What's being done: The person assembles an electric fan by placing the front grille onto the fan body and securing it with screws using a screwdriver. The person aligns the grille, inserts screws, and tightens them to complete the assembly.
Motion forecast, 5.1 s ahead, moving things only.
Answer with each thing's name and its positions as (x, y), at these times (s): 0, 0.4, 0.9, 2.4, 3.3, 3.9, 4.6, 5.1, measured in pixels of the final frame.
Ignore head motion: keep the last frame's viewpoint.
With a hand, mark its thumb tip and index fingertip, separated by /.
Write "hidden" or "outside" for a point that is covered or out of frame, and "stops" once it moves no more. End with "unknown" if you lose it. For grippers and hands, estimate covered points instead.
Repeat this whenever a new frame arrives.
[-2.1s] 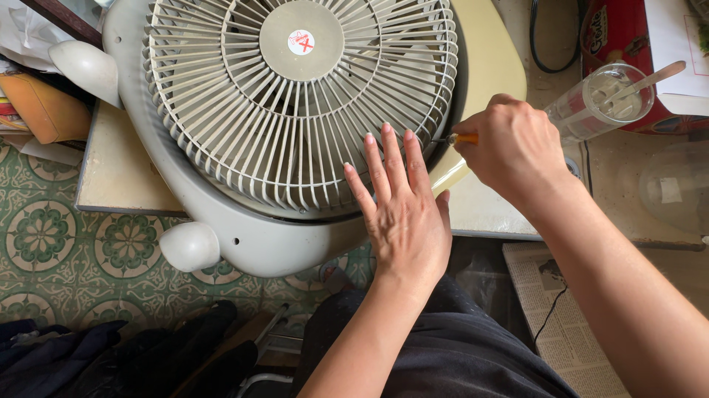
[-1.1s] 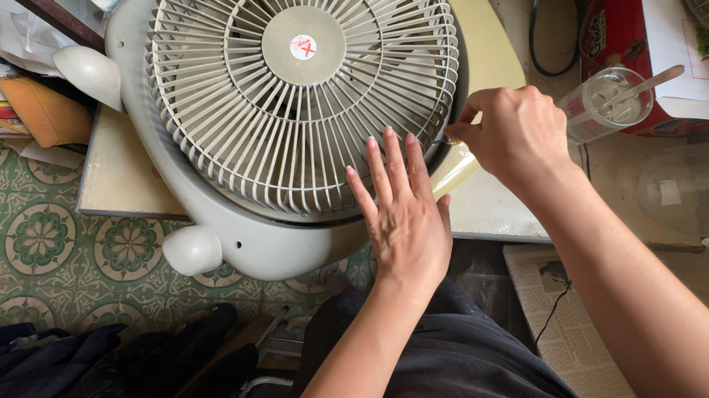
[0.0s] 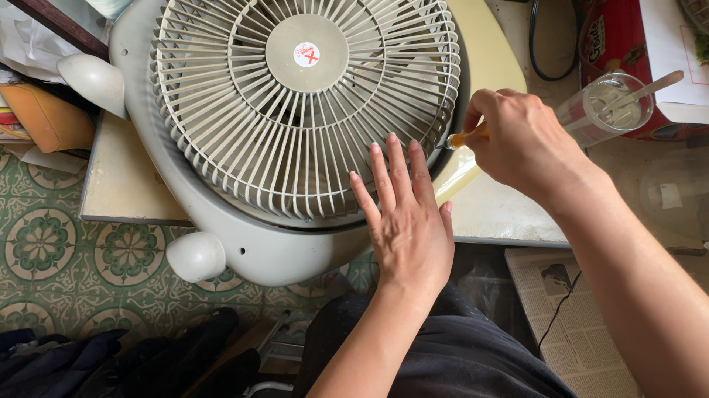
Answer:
right hand: (471, 140)/(478, 125) (464, 128)/(469, 123) (463, 138)/(484, 109) (466, 120)/(478, 115) (505, 129)/(478, 105) (469, 120)/(480, 114) (466, 128)/(465, 122) (480, 134)/(496, 115)

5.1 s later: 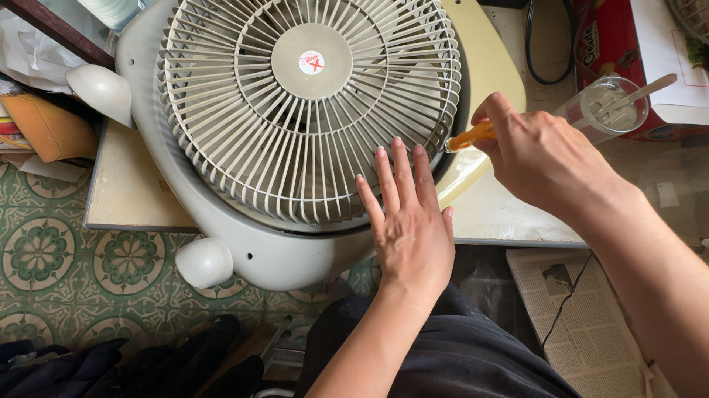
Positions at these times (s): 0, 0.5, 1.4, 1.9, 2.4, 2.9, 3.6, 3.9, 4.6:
right hand: (478, 139)/(493, 119) (468, 139)/(501, 124) (462, 124)/(499, 138) (466, 125)/(476, 127) (491, 132)/(488, 116) (475, 131)/(500, 117) (459, 119)/(498, 128) (467, 116)/(501, 136) (489, 129)/(478, 110)

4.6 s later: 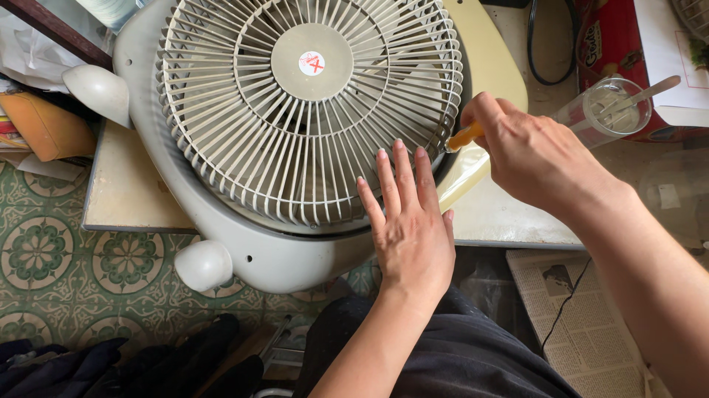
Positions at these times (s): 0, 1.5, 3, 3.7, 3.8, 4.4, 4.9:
right hand: (491, 131)/(481, 112) (452, 130)/(497, 129) (457, 128)/(493, 146) (466, 143)/(483, 120) (474, 144)/(483, 120) (463, 146)/(485, 125) (462, 146)/(491, 131)

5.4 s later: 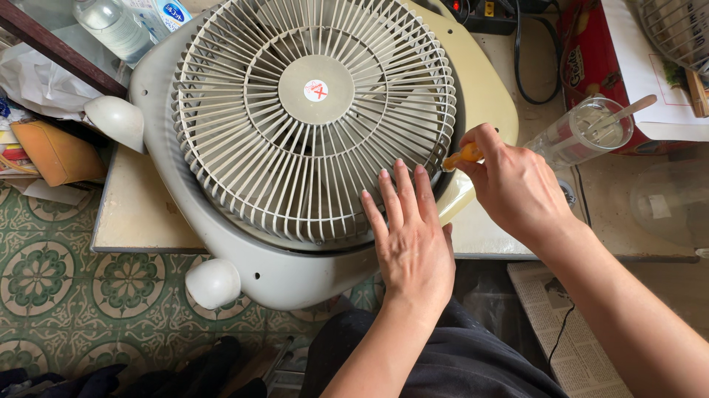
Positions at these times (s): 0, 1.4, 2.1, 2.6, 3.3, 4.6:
orange-handled screwdriver: (464, 156) (526, 179) (525, 191) (529, 204) (517, 204) (496, 180)
left hand: (443, 224)/(414, 167) (473, 229)/(440, 165) (483, 235)/(457, 173) (481, 217)/(449, 151) (486, 195)/(475, 161) (446, 127)/(433, 111)
right hand: (458, 163)/(471, 144) (495, 176)/(507, 172) (491, 172)/(501, 179) (499, 185)/(503, 191) (494, 191)/(494, 185) (480, 175)/(474, 178)

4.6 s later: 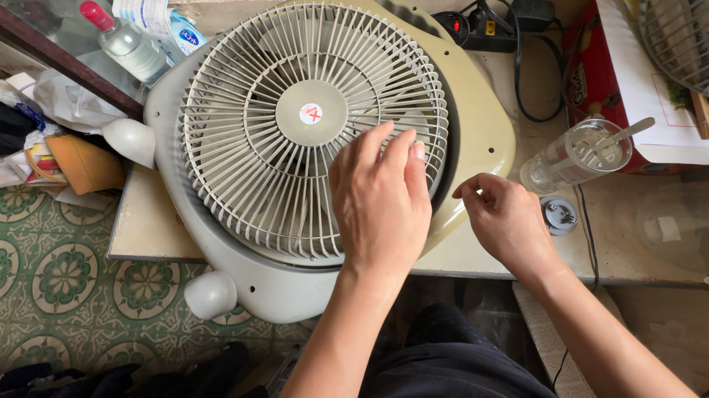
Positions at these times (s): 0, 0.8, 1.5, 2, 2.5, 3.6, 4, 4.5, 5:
orange-handled screwdriver: (483, 196) (446, 188) (530, 187) (554, 203) (558, 206) (522, 183) stops
left hand: (419, 149)/(410, 132) (404, 144)/(391, 131) (496, 174)/(487, 189) (543, 182)/(541, 185) (580, 214)/(551, 198) (544, 211)/(522, 213) (545, 205)/(522, 210) (546, 204)/(526, 211) (542, 203)/(520, 210)
right hand: (466, 191)/(462, 193) (431, 195)/(432, 163) (515, 188)/(541, 172) (557, 211)/(586, 203) (575, 234)/(591, 208) (527, 196)/(541, 185) (524, 193)/(535, 180) (525, 189)/(533, 179) (520, 189)/(537, 181)

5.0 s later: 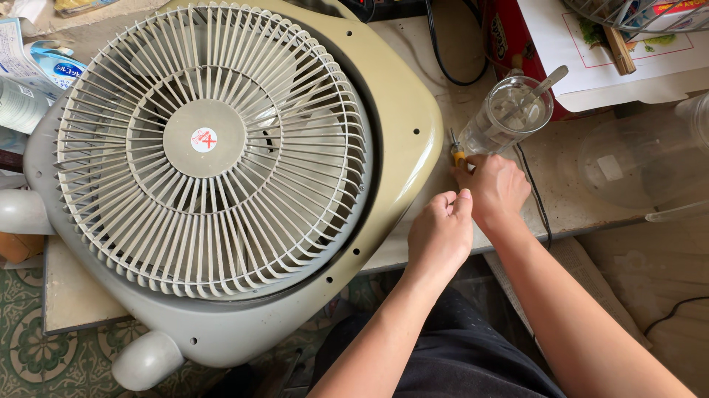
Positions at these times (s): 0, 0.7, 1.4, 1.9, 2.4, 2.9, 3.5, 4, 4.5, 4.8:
orange-handled screwdriver: (459, 158) (458, 154) (450, 175) (444, 190) stops
left hand: (466, 190)/(453, 196) (472, 179)/(447, 173) (421, 180)/(385, 154) (336, 190)/(288, 171) (212, 189)/(152, 165) (118, 212)/(58, 177) (102, 201)/(48, 164) (115, 188)/(53, 158) (108, 176)/(51, 153) (99, 171)/(43, 142)
right hand: (453, 172)/(469, 160) (458, 168)/(464, 164) (389, 170)/(398, 165) (327, 214)/(330, 201) (237, 241)/(229, 199) (137, 267)/(138, 211) (186, 268)/(215, 218) (212, 255)/(236, 201) (245, 261)/(272, 209) (214, 265)/(242, 215)

